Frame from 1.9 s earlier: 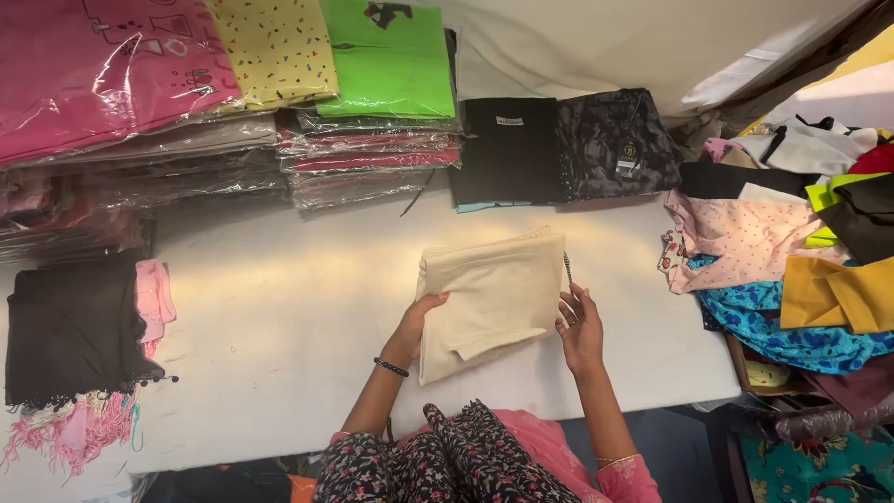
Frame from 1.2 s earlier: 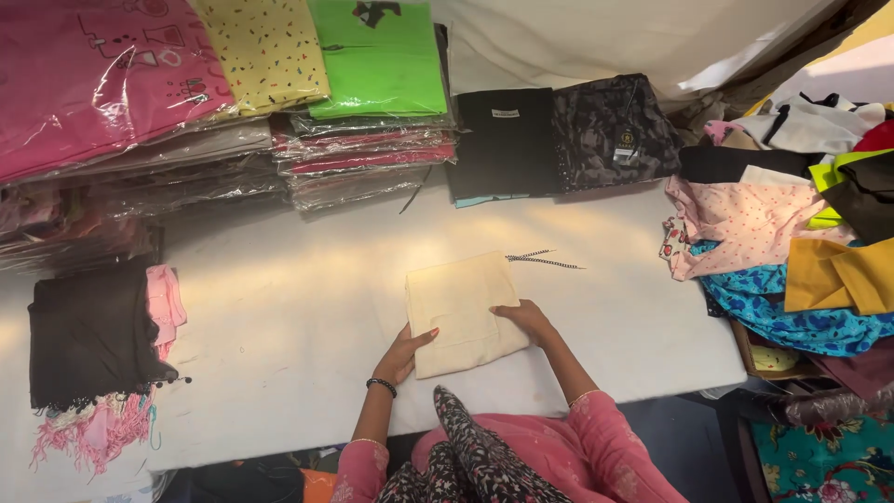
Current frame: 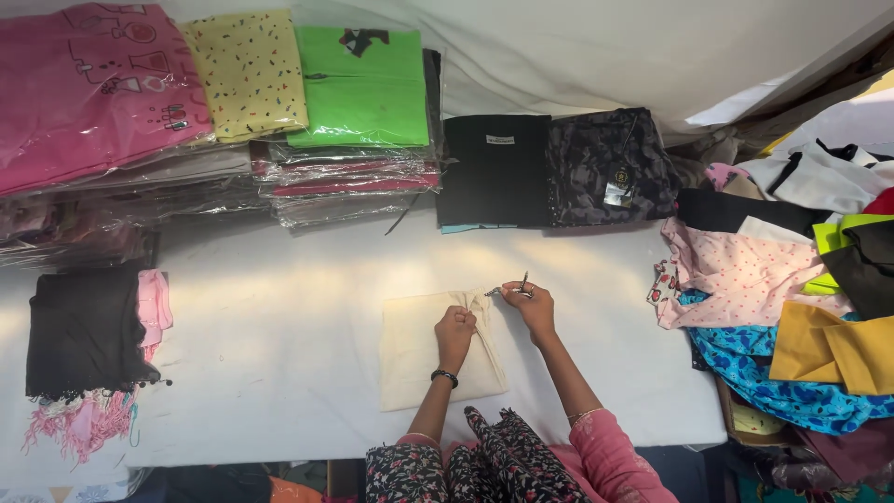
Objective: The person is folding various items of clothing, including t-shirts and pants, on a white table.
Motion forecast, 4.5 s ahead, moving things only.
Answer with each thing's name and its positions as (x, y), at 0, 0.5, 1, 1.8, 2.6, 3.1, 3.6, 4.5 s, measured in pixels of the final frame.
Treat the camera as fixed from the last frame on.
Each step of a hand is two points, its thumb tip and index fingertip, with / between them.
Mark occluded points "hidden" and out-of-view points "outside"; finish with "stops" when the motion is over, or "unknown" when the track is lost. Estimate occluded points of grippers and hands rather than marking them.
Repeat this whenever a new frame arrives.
cream drawstring pants: (433, 352) (429, 343) (422, 354) (576, 248) (644, 175) stops
mustard yellow drawstring pants: (835, 349) (835, 349) (835, 349) (835, 349) (835, 349) outside (549, 324) (385, 332)
left hand: (473, 315)/(469, 314) (448, 359)/(446, 359) (465, 310)/(469, 305) (535, 257)/(535, 247) (552, 251)/(525, 237) (521, 351)/(526, 347) (502, 264)/(529, 274) (502, 360)/(524, 283)
right hand: (504, 291)/(504, 288) (465, 327)/(462, 322) (497, 311)/(497, 305) (617, 249)/(627, 226) (732, 225)/(757, 205) outside (535, 385)/(547, 375) (538, 343)/(525, 328)

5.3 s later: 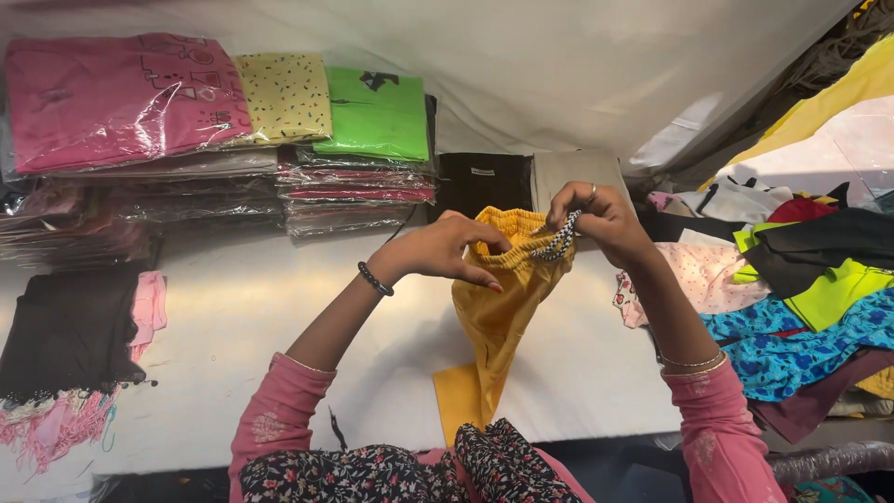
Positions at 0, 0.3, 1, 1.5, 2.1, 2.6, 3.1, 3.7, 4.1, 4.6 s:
mustard yellow drawstring pants: (500, 307) (495, 319) (442, 324) (440, 284) (392, 225) (382, 215) (354, 199) (479, 168) (432, 217) (447, 324)
left hand: (495, 291)/(506, 254) (498, 264)/(492, 249) (428, 262)/(437, 250) (387, 228)/(375, 206) (383, 152)/(358, 103) (368, 199)/(377, 170) (357, 209)/(357, 185) (331, 287)/(340, 272) (265, 265)/(273, 264) (288, 408)/(289, 386)
right hand: (573, 223)/(559, 219) (543, 272)/(511, 220) (521, 256)/(487, 204) (516, 207)/(526, 184) (428, 149)/(399, 100) (415, 174)/(408, 144) (389, 166)/(390, 145) (623, 41)/(628, 26) (594, 200)/(590, 192) (574, 338)/(566, 330)

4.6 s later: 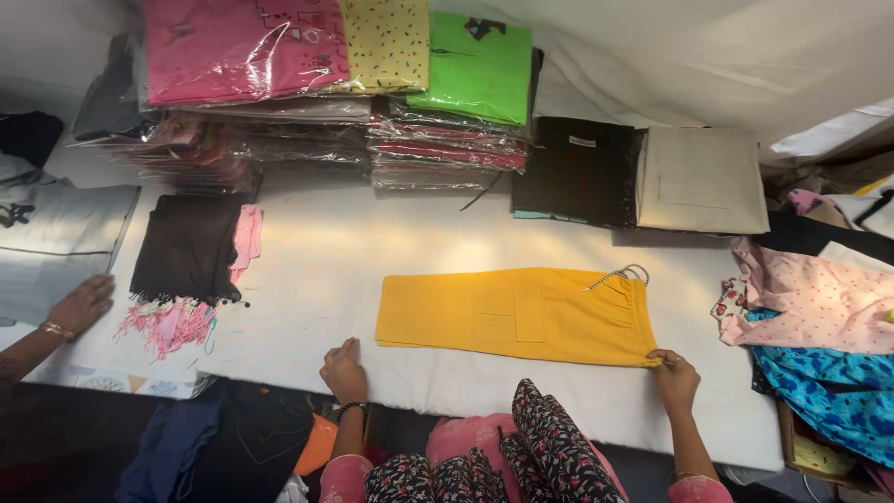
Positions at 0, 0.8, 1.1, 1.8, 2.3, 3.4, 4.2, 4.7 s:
mustard yellow drawstring pants: (517, 316) (517, 321) (505, 320) (509, 324) (514, 327) (511, 322) (552, 324) (553, 312)
left hand: (354, 361)/(358, 341) (391, 334)/(383, 343) (381, 339)/(371, 340) (404, 291)/(394, 289) (402, 297)/(407, 288) (406, 291)/(401, 284) (510, 289)/(516, 271) (533, 325)/(539, 306)
right hand: (656, 363)/(649, 352) (533, 332)/(530, 321) (412, 339)/(414, 335) (386, 359)/(390, 354) (394, 357)/(396, 353) (374, 334)/(392, 337) (505, 345)/(512, 346) (573, 350)/(587, 355)

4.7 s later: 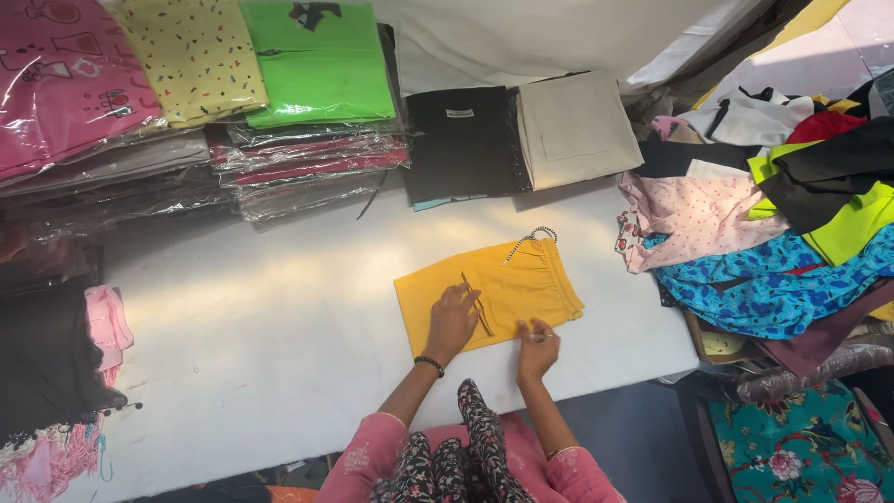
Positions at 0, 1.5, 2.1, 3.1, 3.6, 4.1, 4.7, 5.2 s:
mustard yellow drawstring pants: (492, 291) (454, 311) (438, 309) (441, 313) (589, 258) (597, 143) (608, 132) (608, 132)
black drawstring pants: (831, 170) (831, 170) (831, 170) (831, 170) (831, 170) (831, 170) (831, 170) outside
left hand: (478, 313)/(477, 291) (447, 327)/(442, 316) (425, 330)/(407, 311) (428, 311)/(423, 304) (520, 272)/(531, 261) (556, 152)/(546, 145) (517, 223)/(483, 201) (478, 274)/(480, 274)
right hand: (522, 321)/(535, 320) (455, 376)/(445, 342) (459, 296)/(455, 286) (466, 317)/(468, 309) (593, 267)/(600, 227) (610, 153)/(614, 143) (846, 191)/(884, 157) (748, 227)/(747, 210)

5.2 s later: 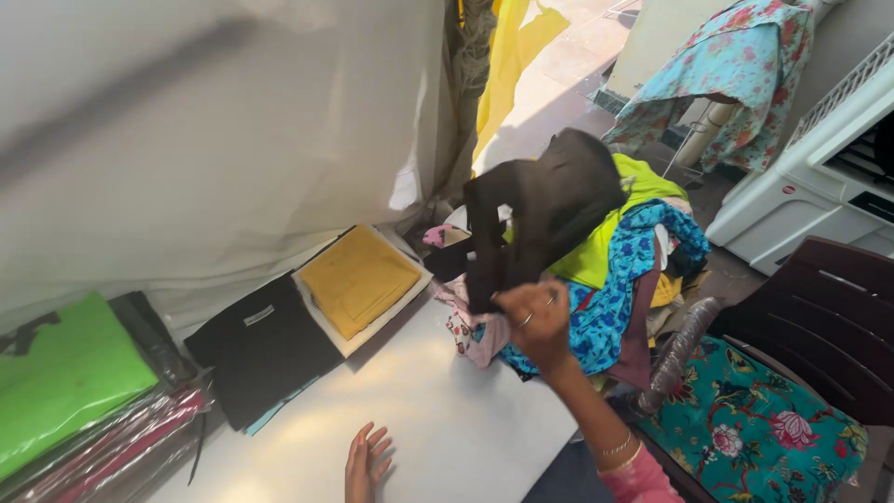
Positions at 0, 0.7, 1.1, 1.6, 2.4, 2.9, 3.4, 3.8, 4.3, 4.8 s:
black drawstring pants: (545, 207) (327, 499) outside outside outside outside outside outside outside (364, 500)
left hand: (357, 431)/(368, 423) outside/(303, 501) outside outside outside outside outside outside outside outside
right hand: (514, 307)/(500, 298) (319, 491)/(315, 428) outside/(210, 501) (332, 400)/(303, 419) (219, 444)/(232, 396) (163, 485)/(155, 485) (116, 447)/(115, 426) outside (151, 427)/(107, 439) (477, 390)/(468, 384)

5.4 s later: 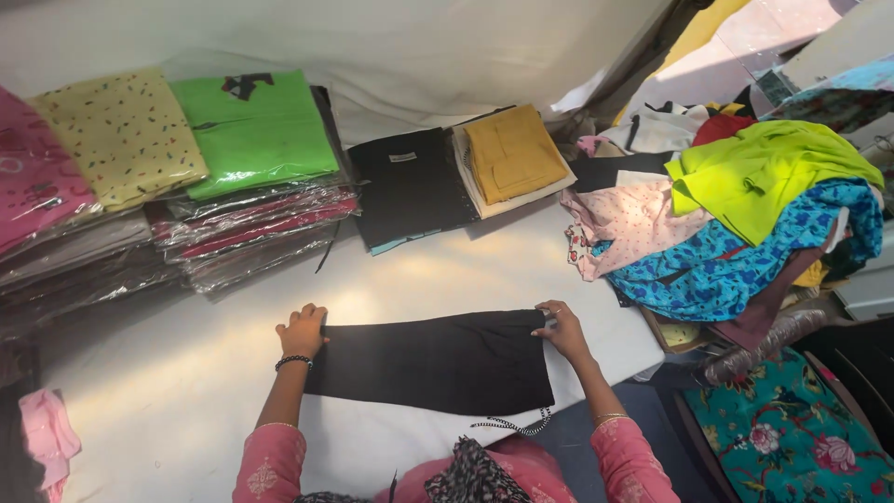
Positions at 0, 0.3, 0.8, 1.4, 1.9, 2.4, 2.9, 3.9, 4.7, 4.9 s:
black drawstring pants: (433, 363) (428, 362) (429, 361) (427, 296) (440, 325) (435, 324) (431, 337) (427, 325) (431, 329) (428, 303)
left hand: (327, 337)/(327, 311) (324, 341)/(316, 330) (320, 342)/(310, 337) (263, 336)/(258, 333) (292, 427)/(296, 421) (311, 388)/(302, 402) (312, 361)/(294, 358) (309, 356)/(292, 349) (317, 356)/(305, 349) (305, 341)/(300, 336)
right hand: (534, 334)/(536, 307) (540, 327)/(541, 306) (537, 319)/(547, 308) (543, 262)/(536, 248) (557, 328)/(547, 317) (538, 312)/(548, 299) (516, 280)/(520, 257) (525, 273)/(514, 253) (523, 269)/(517, 255) (539, 246)/(531, 231)

